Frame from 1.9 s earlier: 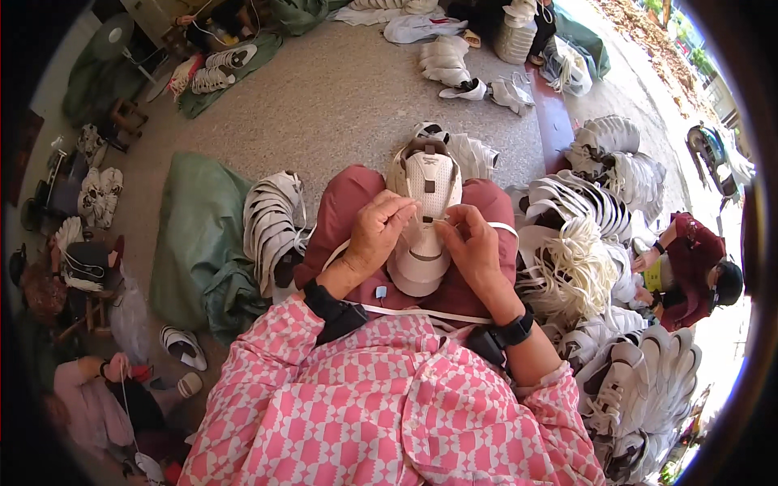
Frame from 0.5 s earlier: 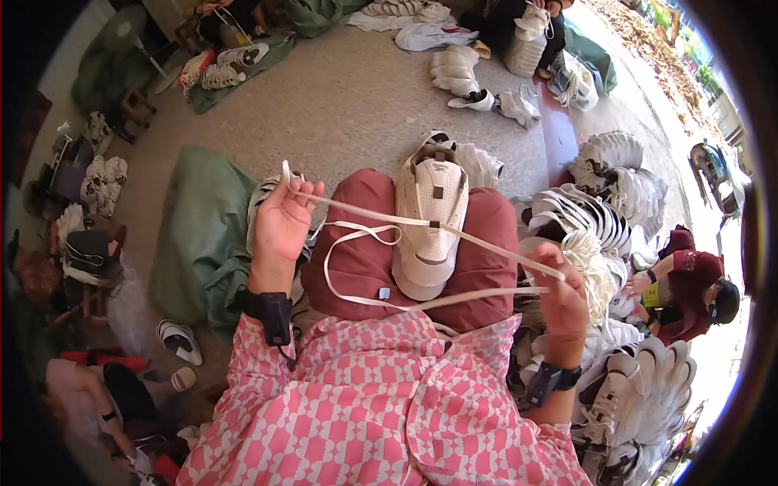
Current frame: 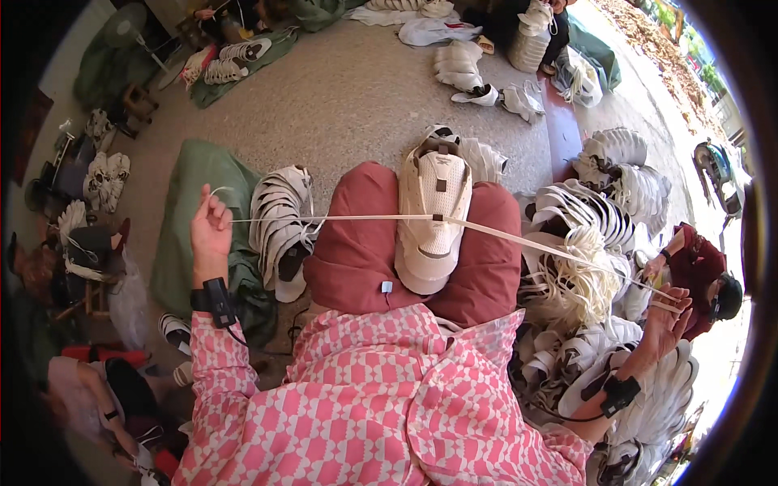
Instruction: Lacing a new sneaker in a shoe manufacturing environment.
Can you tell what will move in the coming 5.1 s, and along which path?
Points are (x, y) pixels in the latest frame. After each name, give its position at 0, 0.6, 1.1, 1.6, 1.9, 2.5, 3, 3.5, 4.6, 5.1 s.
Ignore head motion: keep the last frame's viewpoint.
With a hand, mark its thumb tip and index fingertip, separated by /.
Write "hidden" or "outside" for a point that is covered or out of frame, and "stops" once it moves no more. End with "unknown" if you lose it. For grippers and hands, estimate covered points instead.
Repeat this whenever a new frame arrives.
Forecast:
left hand: (206, 196)/(209, 184) (154, 216)/(153, 206) (406, 206)/(406, 202) (412, 226)/(406, 223) (411, 220)/(405, 219) (419, 217)/(411, 218) (421, 215)/(429, 189) (416, 218)/(422, 197) (449, 215)/(451, 208) (439, 217)/(444, 205)
right hand: (687, 315)/(689, 298) (652, 277)/(653, 267) (467, 224)/(467, 227) (461, 220)/(461, 234) (464, 219)/(468, 211) (458, 226)/(459, 212) (461, 232)/(462, 216) (432, 210)/(429, 204) (463, 227)/(463, 208) (454, 223)/(452, 211)

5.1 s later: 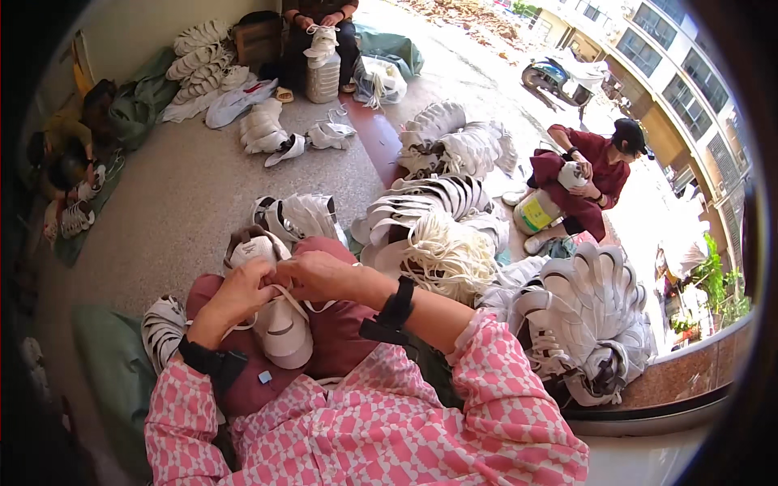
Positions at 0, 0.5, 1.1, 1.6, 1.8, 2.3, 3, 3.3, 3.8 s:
flat white shoelace: (283, 293) (273, 290) (251, 301) stops
left hand: (277, 294)/(276, 281) (266, 283)/(265, 272) (228, 263)/(242, 262) (244, 271)/(256, 277) (237, 273)/(248, 275) (229, 273)/(238, 279) (237, 285)/(245, 298) (240, 286)/(250, 287) (240, 289)/(251, 288)
right hand: (292, 292)/(284, 282) (288, 297)/(288, 285) (269, 286)/(264, 278) (258, 286)/(253, 279) (254, 280)/(247, 265) (240, 276)/(241, 268) (241, 288)/(243, 279) stops

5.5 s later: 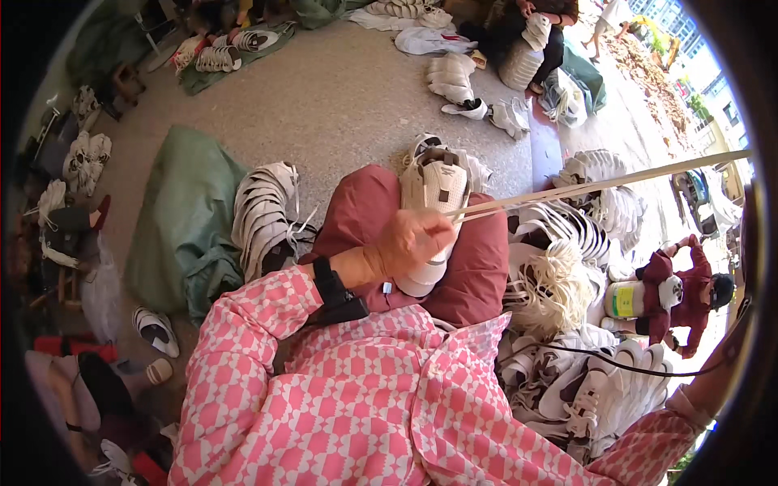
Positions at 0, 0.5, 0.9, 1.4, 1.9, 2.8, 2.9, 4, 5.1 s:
flat white shoelace: (464, 213) (473, 210) (446, 218) (420, 222) (424, 222) (432, 226) (432, 226) (432, 226) (447, 227)
left hand: (448, 237)/(448, 234) (471, 259)/(474, 241) (373, 223)/(380, 245) (178, 173)/(185, 166) (154, 168)/(164, 159) (411, 218)/(401, 219) (412, 218)/(403, 219) (410, 221)/(418, 203) (423, 237)/(420, 221)

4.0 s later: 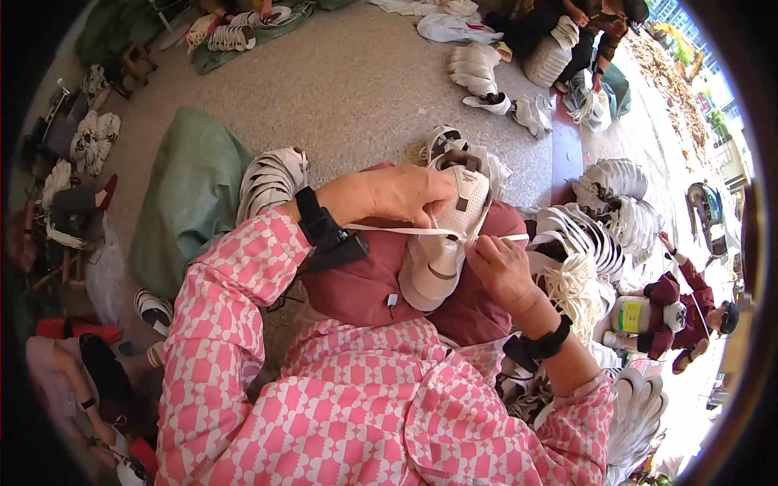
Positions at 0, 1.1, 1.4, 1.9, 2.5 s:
flat white shoelace: (447, 233) (463, 236) (464, 235) (457, 231) (462, 239)
left hand: (425, 226)/(435, 208) (437, 244)/(435, 227) (438, 238)/(435, 225) (430, 237)/(429, 230) (463, 228)/(464, 220)
right hand: (476, 264)/(473, 248) (528, 182)/(513, 184) (547, 173)/(539, 167) (669, 206)/(669, 199) (478, 234)/(479, 212)

